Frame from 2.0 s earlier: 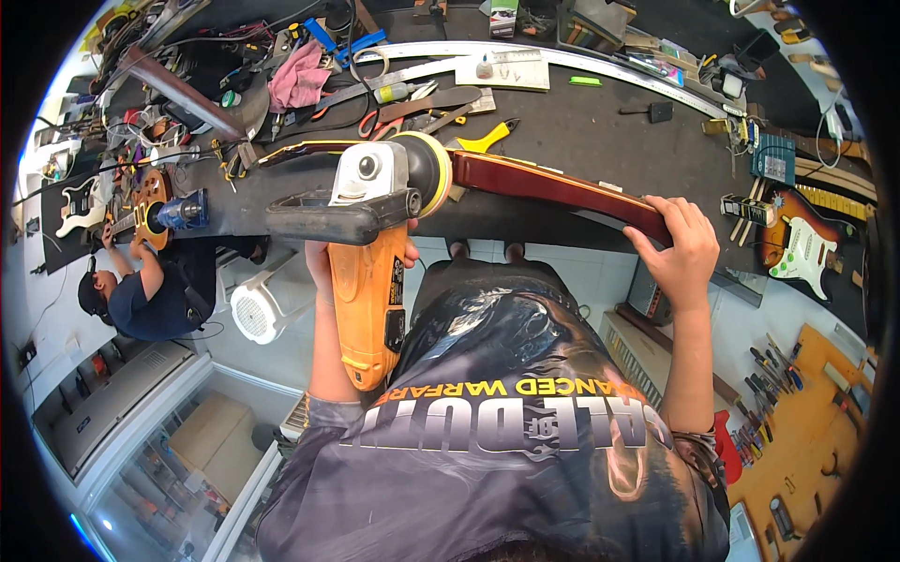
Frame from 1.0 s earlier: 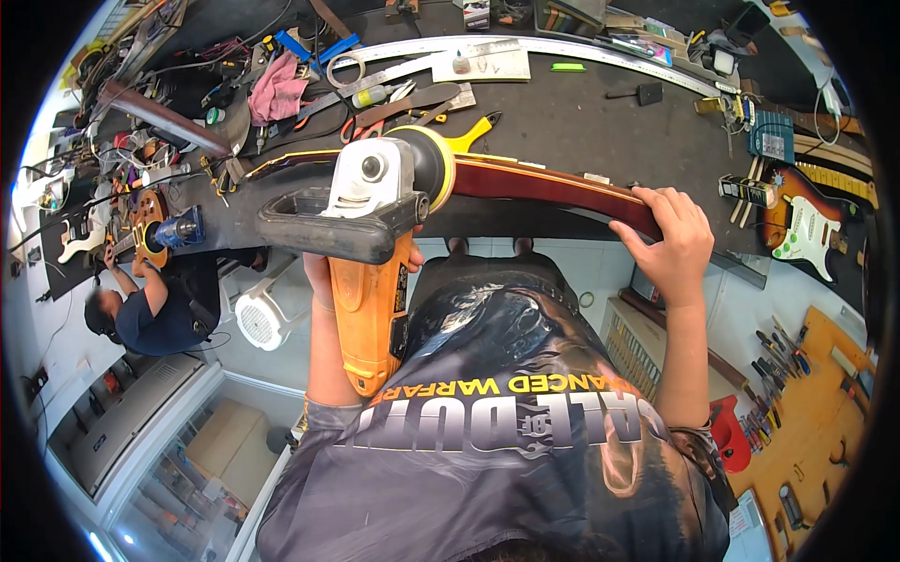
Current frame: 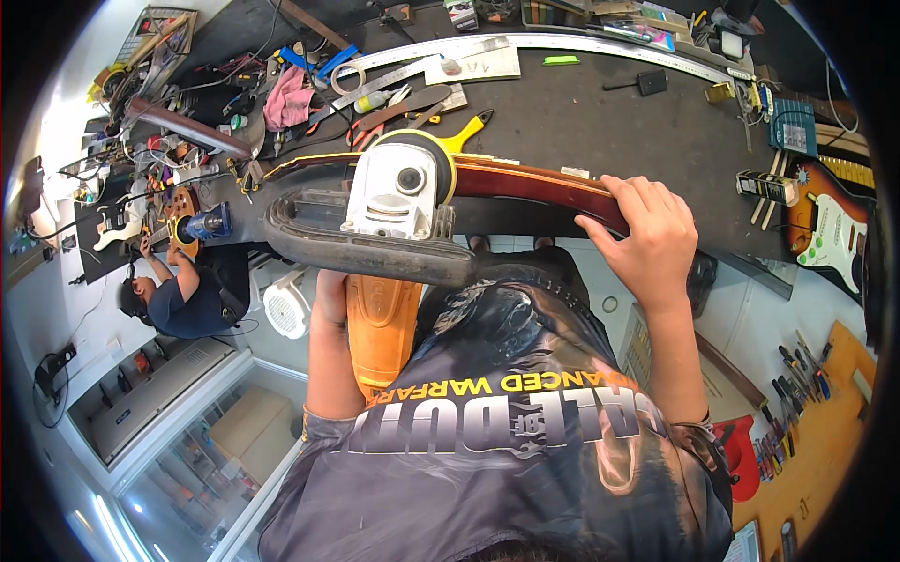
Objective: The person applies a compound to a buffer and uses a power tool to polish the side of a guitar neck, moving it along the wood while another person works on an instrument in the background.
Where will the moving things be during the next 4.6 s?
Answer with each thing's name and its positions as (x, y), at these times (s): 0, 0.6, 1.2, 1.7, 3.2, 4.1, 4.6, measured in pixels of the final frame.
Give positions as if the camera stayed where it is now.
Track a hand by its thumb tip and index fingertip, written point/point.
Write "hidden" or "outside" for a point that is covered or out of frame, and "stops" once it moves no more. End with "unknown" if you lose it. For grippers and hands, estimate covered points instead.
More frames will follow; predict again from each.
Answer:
orange power polisher: (387, 246) (413, 253) (439, 258) (420, 263) (310, 309) (350, 318) (343, 313)
dark red electric guitar: (492, 178) (519, 183) (539, 185) (550, 185) (463, 154) (473, 142) (386, 162)
left hand: (344, 252)/(376, 219) (374, 254)/(398, 221) (410, 261)/(429, 225) (334, 277)/(450, 226) (274, 307)/(317, 282) (321, 310)/(366, 289) (316, 307)/(364, 290)
right hand: (591, 219)/(611, 184) (587, 222)/(607, 181) (586, 222)/(606, 179) (588, 213)/(607, 170) (538, 206)/(552, 129) (421, 164)/(448, 145) (379, 207)/(409, 178)

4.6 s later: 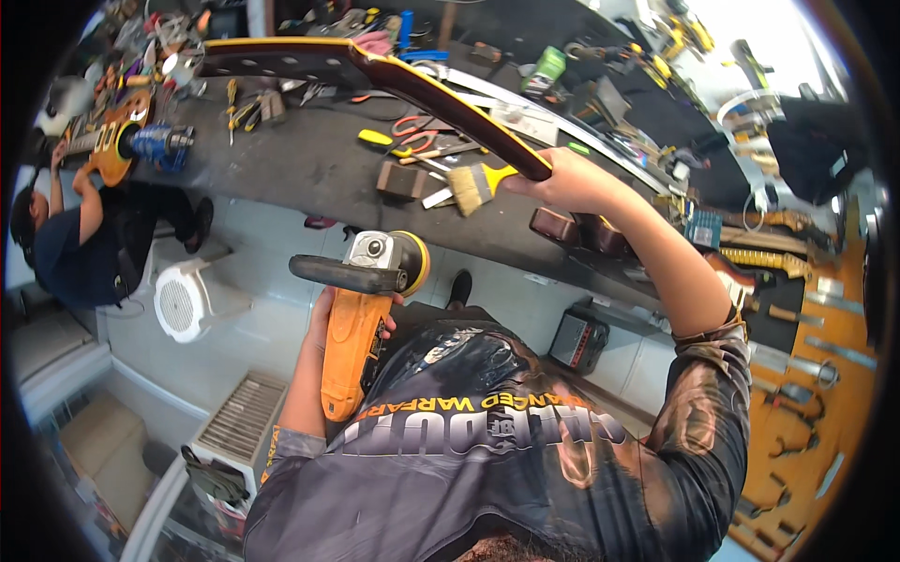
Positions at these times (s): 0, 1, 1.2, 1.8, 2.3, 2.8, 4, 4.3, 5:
orange power polisher: (360, 298) (530, 267) (526, 253) (535, 273) (536, 287) (543, 282) (529, 298) (541, 302) (545, 312)
dark red electric guitar: (523, 160) (736, 214) (749, 201) (725, 151) (726, 161) (737, 130) (739, 126) (743, 122) (755, 137)
left hand: (330, 280)/(389, 278) (523, 254)/(545, 259) (514, 232)/(542, 244) (538, 235)/(550, 238) (545, 246)/(547, 248) (553, 269)/(545, 258) (539, 285)/(532, 258) (554, 292)/(543, 260) (559, 297)/(546, 267)
right hand: (507, 191)/(520, 182) (747, 256)/(700, 193) (766, 244)/(714, 180) (758, 223)/(680, 152) (749, 250)/(662, 176) (758, 217)/(668, 148) (753, 231)/(650, 150) (769, 221)/(651, 155) (770, 243)/(659, 165)

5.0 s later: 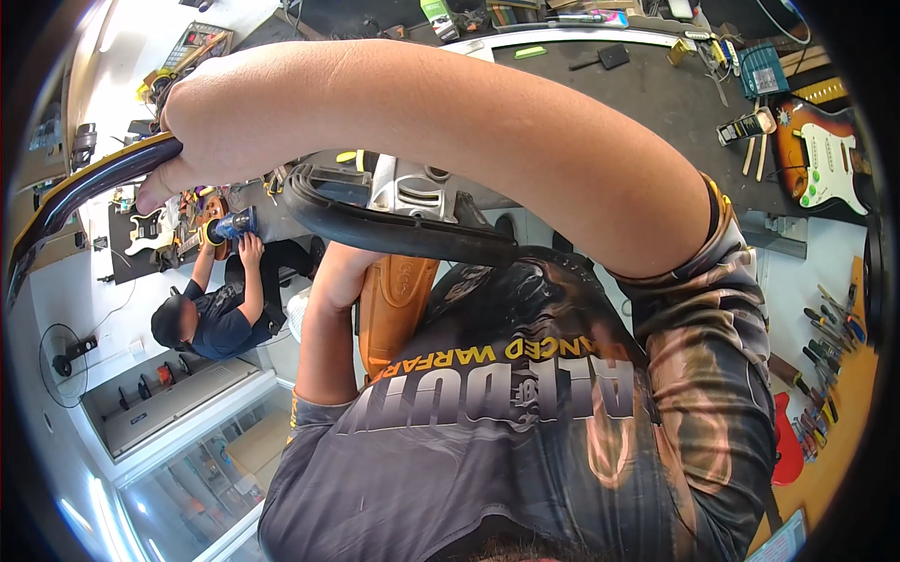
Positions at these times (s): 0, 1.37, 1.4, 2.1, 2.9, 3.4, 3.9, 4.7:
orange power polisher: (402, 256) (401, 255) (401, 255) (392, 256) (402, 255) (396, 242) (410, 241) (423, 242)
dark red electric guitar: (155, 152) (143, 136) (143, 141) (128, 176) (126, 147) (158, 64) (162, 55) (469, 86)
left hand: (393, 238)/(404, 211) (389, 255)/(385, 219) (390, 255)/(387, 220) (378, 242)/(376, 219) (383, 242)/(383, 223) (381, 239)/(376, 221) (403, 241)/(398, 209) (403, 235)/(404, 219)
right hand: (148, 225)/(225, 159) (140, 208)/(227, 150) (139, 212)/(225, 152) (134, 247)/(196, 184) (133, 219)/(213, 167) (135, 117)/(214, 79) (136, 118)/(198, 100) (142, 63)/(240, 39)

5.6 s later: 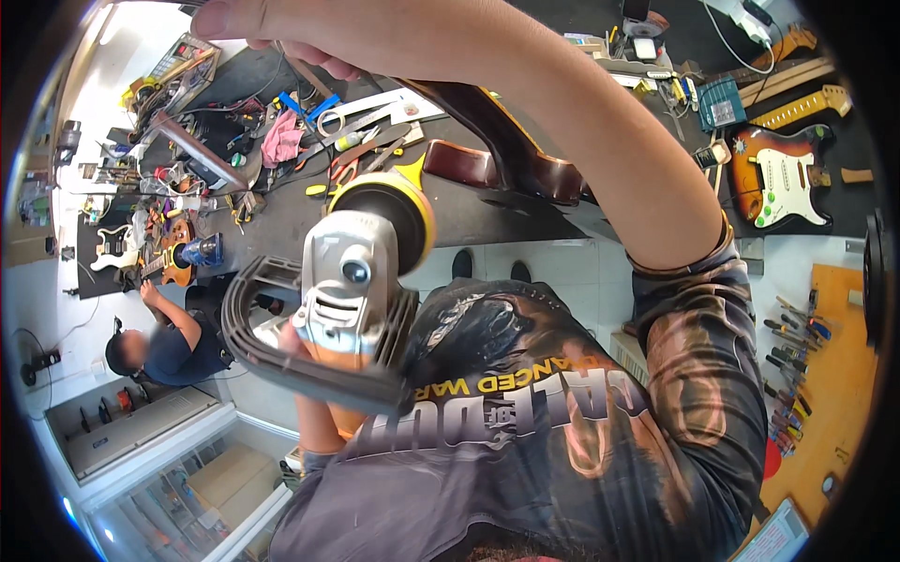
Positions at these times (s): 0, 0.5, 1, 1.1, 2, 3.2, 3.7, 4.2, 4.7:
orange power polisher: (349, 302) (358, 261) (347, 273) (346, 275) (354, 298) (351, 309) (365, 308) stops
dark red electric guitar: (503, 140) (205, 33) (148, 89) (139, 104) (131, 105) (114, 136) (118, 148) stops
left hand: (281, 319)/(366, 286) (282, 258)/(359, 252) (287, 243)/(343, 244) (289, 243)/(342, 244) (298, 256)/(346, 261) (295, 247)/(328, 244) (311, 247)/(337, 246) stops
right hand: (164, 37)/(292, 62) (156, 112)/(255, 96) (139, 158)/(212, 143) (138, 174)/(206, 159) (128, 173)/(191, 161) (127, 196)/(167, 180) (124, 213)/(181, 200) (115, 209)/(165, 199) (123, 218)/(179, 199)

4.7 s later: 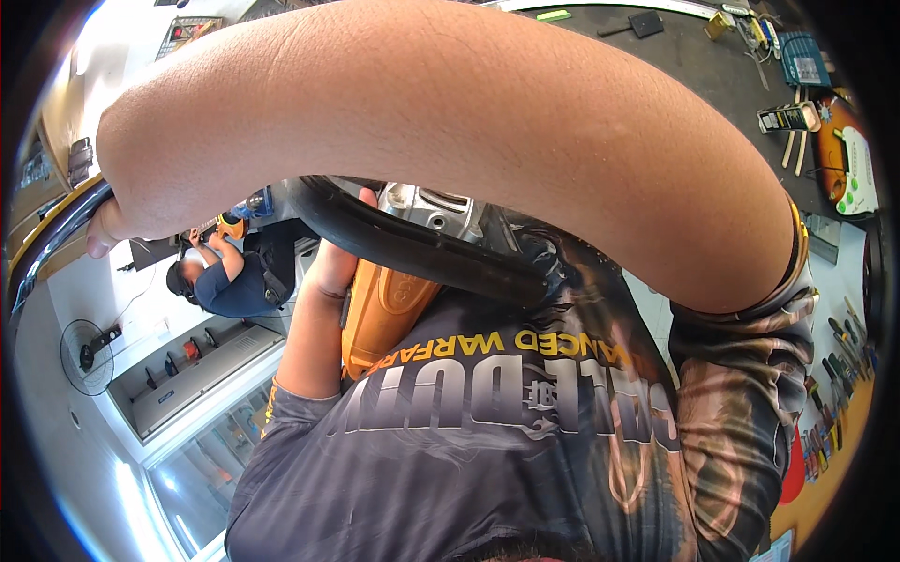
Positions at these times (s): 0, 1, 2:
orange power polisher: (408, 260) (406, 265) (434, 258)
dark red electric guitar: (84, 205) (93, 233) (549, 159)
left hand: (347, 201)/(375, 191) (337, 207)/(374, 203) (394, 263)/(418, 238)
right hand: (112, 264)/(168, 212) (118, 288)/(166, 230) unknown

